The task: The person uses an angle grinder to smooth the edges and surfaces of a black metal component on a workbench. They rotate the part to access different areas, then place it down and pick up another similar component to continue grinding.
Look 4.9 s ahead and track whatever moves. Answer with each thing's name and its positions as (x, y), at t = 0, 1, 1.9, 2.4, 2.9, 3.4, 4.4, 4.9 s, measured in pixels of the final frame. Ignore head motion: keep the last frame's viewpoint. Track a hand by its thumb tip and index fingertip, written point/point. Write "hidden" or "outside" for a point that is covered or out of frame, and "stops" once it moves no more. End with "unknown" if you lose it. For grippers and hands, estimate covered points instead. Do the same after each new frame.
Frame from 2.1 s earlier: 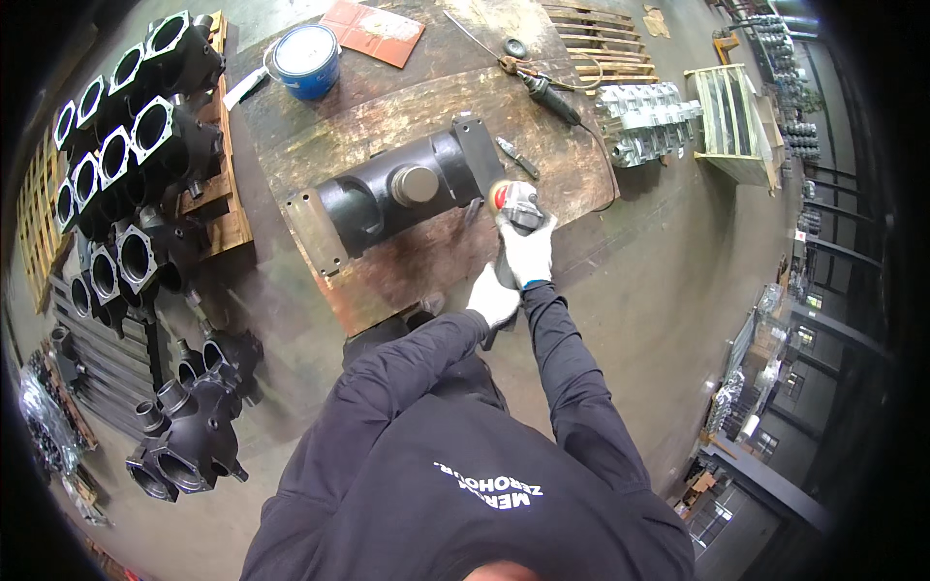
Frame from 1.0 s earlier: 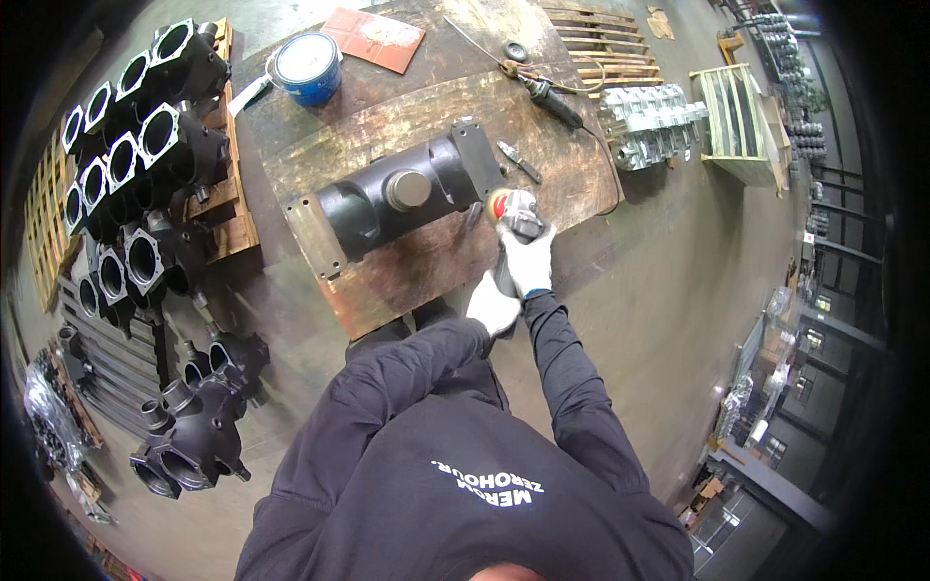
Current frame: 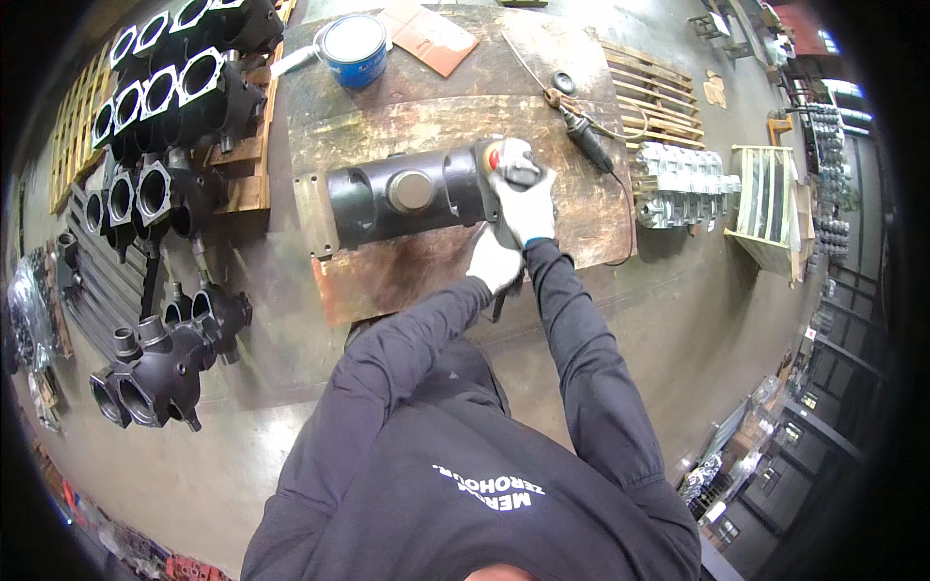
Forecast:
angle grinder with red disc hub: (517, 174) (524, 243) (522, 213) (522, 285) (372, 288) (356, 219) (356, 220) (341, 201)
left hand: (517, 242)/(510, 234) (523, 311)/(511, 290) (514, 285)/(501, 266) (513, 352)/(497, 328) (399, 349)/(386, 319) (363, 298)/(358, 274) (362, 296)/(361, 274) (347, 279)/(350, 258)
right hand: (493, 181)/(535, 166) (497, 246)/(540, 231) (495, 214)/(537, 203) (497, 290)/(542, 279) (344, 312)/(388, 277) (320, 228)/(369, 210) (318, 226)/(371, 209) (307, 213)/(358, 188)

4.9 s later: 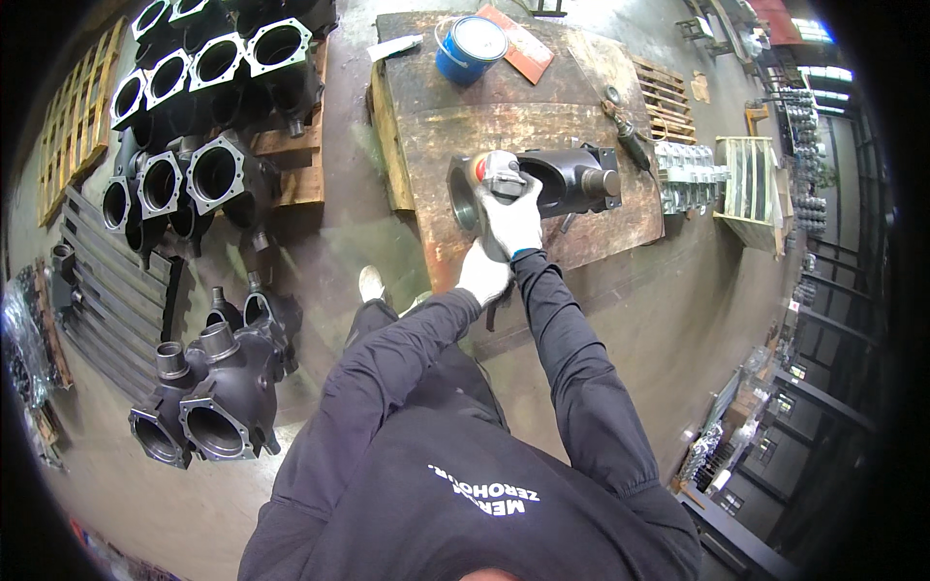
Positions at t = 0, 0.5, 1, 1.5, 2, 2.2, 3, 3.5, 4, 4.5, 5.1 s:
angle grinder with red disc hub: (504, 186) (500, 194) (493, 199) (495, 238) (511, 221) (512, 210) (514, 187) (520, 223) (519, 247) (519, 268) (519, 254)
left hand: (507, 257)/(498, 239) (508, 265)/(496, 242) (508, 267)/(496, 245) (504, 312)/(492, 291) (515, 291)/(501, 271) (517, 287)/(503, 271) (512, 255)/(499, 240) (508, 295)/(492, 277) (508, 316)/(490, 295) (511, 334)/(495, 314) (518, 319)/(508, 297)
right hand: (480, 194)/(523, 175) (476, 203)/(517, 186) (470, 207)/(512, 184) (469, 247)/(511, 221) (486, 225)/(528, 209) (489, 219)/(532, 202) (490, 189)/(530, 176) (497, 227)/(536, 216) (499, 251)/(536, 239) (499, 274)/(536, 260) (499, 261)/(537, 242)

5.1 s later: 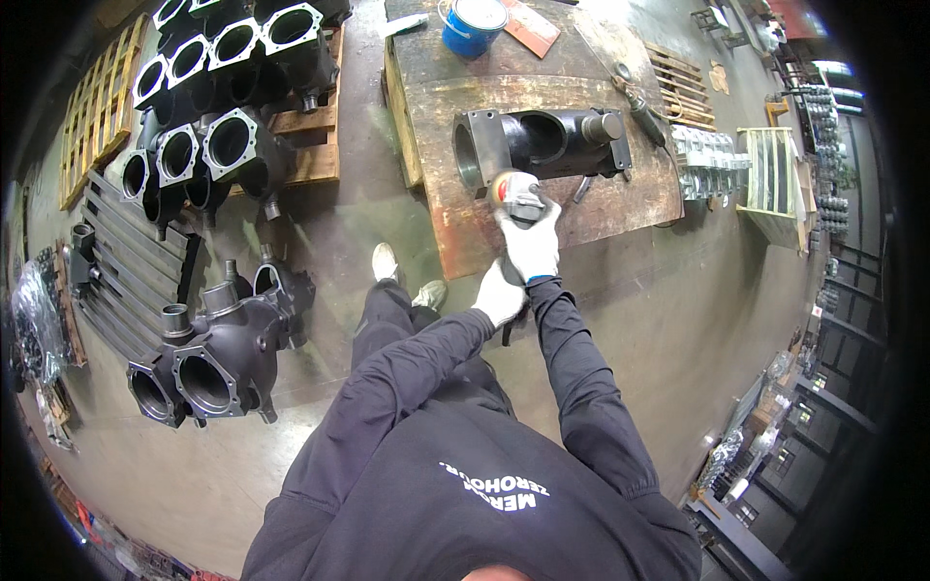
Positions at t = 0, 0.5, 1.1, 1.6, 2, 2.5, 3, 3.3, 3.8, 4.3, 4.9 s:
angle grinder with red disc hub: (523, 209) (525, 193) (525, 230) (513, 188) (512, 180) (499, 155) (510, 143) (527, 187) (524, 178) (527, 210) (525, 175)
left hand: (524, 280)/(514, 258) (538, 265)/(527, 246) (532, 297)/(517, 277) (523, 259)/(508, 247) (520, 258)/(512, 242) (509, 226)/(503, 212) (515, 216)/(504, 198) (520, 260)/(508, 245) (520, 251)/(508, 235) (520, 285)/(504, 267) (519, 248)/(504, 229)
right hand: (500, 212)/(541, 196) (500, 198)/(543, 181) (503, 234)/(542, 217) (488, 197)/(531, 176) (488, 191)/(530, 171) (476, 164)/(517, 149) (485, 145)/(527, 132) (499, 186)/(544, 178) (497, 174)/(539, 165) (502, 210)/(543, 203) (499, 173)/(541, 166)

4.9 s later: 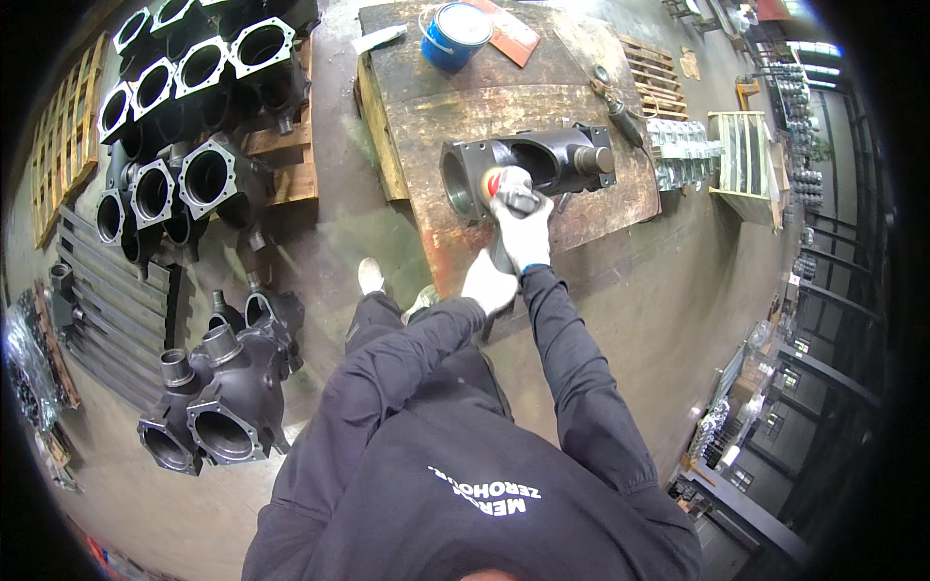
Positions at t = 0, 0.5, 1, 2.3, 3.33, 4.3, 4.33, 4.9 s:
angle grinder with red disc hub: (517, 202) (507, 200) (509, 215) (529, 241) (629, 166) (625, 166) (623, 165) (632, 185)
left hand: (513, 273)/(497, 253) (512, 270)/(496, 252) (508, 289)/(491, 268) (538, 312)/(529, 287) (638, 233)/(628, 217) (631, 236)/(612, 217) (630, 235)/(611, 217) (629, 259)/(608, 223)
right hand: (493, 204)/(533, 192) (483, 206)/(524, 187) (486, 221)/(526, 206) (511, 260)/(550, 230) (613, 168)/(643, 153) (612, 174)/(640, 155) (610, 175)/(638, 155) (616, 192)/(643, 179)

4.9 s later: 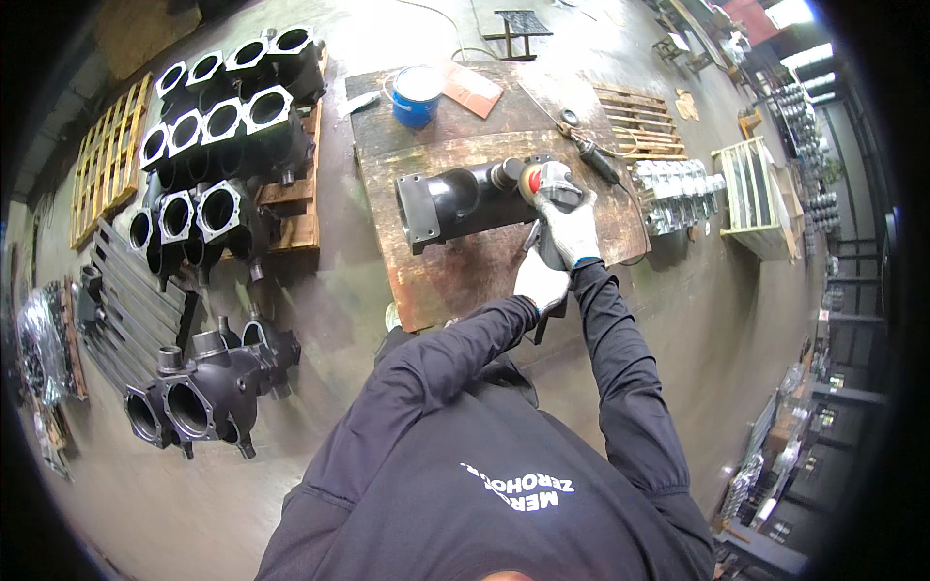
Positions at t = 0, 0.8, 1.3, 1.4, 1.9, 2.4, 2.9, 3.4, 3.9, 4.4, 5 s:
angle grinder with red disc hub: (559, 196) (515, 189) (541, 203) (541, 201) (536, 200) (538, 195) (538, 193) (536, 189) (536, 184) (528, 176) (530, 174)
left hand: (567, 272)/(546, 241) (524, 254)/(535, 253) (525, 273)/(521, 258) (530, 270)/(525, 254) (532, 264)/(532, 252) (534, 255)/(532, 244) (536, 257)/(537, 244) (536, 249)/(533, 239) (540, 245)/(536, 234) (543, 246)/(537, 227) (552, 233)/(545, 217)
right hand: (538, 202)/(575, 190) (514, 193)/(562, 189) (525, 207)/(567, 199) (523, 203)/(565, 197) (519, 202)/(561, 193) (523, 196)/(561, 186) (526, 198)/(562, 187) (524, 196)/(561, 181) (526, 192)/(559, 176) (532, 192)/(546, 168) (527, 188)/(543, 160)

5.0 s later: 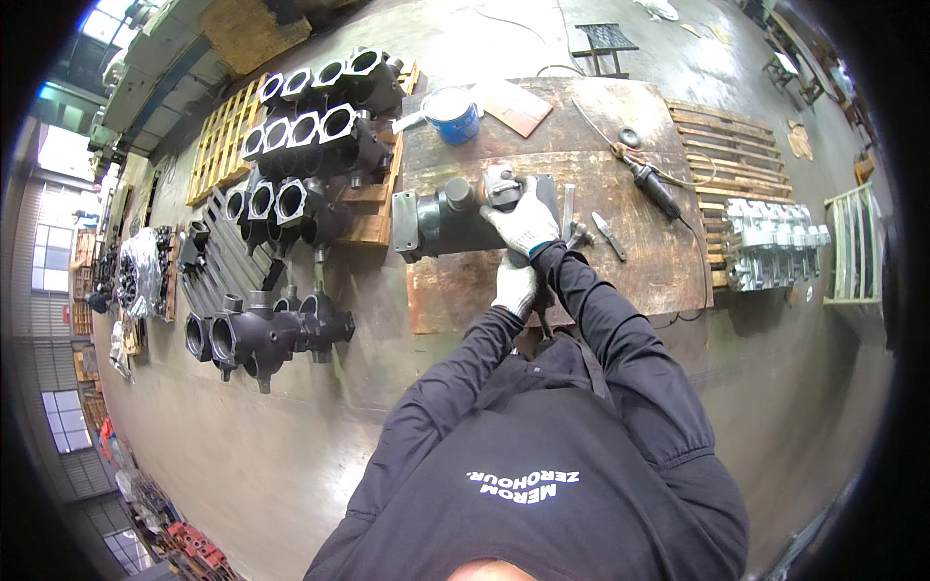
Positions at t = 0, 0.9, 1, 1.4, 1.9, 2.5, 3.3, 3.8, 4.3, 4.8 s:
angle grinder with red disc hub: (504, 196) (495, 190) (496, 191) (492, 187) (491, 182) (487, 181) (485, 182) (479, 173) (515, 200) (516, 218)
left hand: (531, 262)/(530, 244) (538, 245)/(531, 232) (536, 240)/(532, 230) (535, 235)/(531, 223) (542, 232)/(528, 221) (539, 218)/(523, 210) (517, 225)/(530, 208) (528, 209)/(519, 200) (569, 245)/(552, 237) (553, 277)/(545, 259)
right hand: (483, 210)/(525, 181) (487, 206)/(508, 168) (489, 205)/(509, 169) (486, 200)/(503, 167) (486, 198)/(501, 164) (480, 193)/(492, 158) (483, 197)/(489, 159) (473, 193)/(481, 153) (496, 220)/(522, 177) (491, 235)/(531, 201)

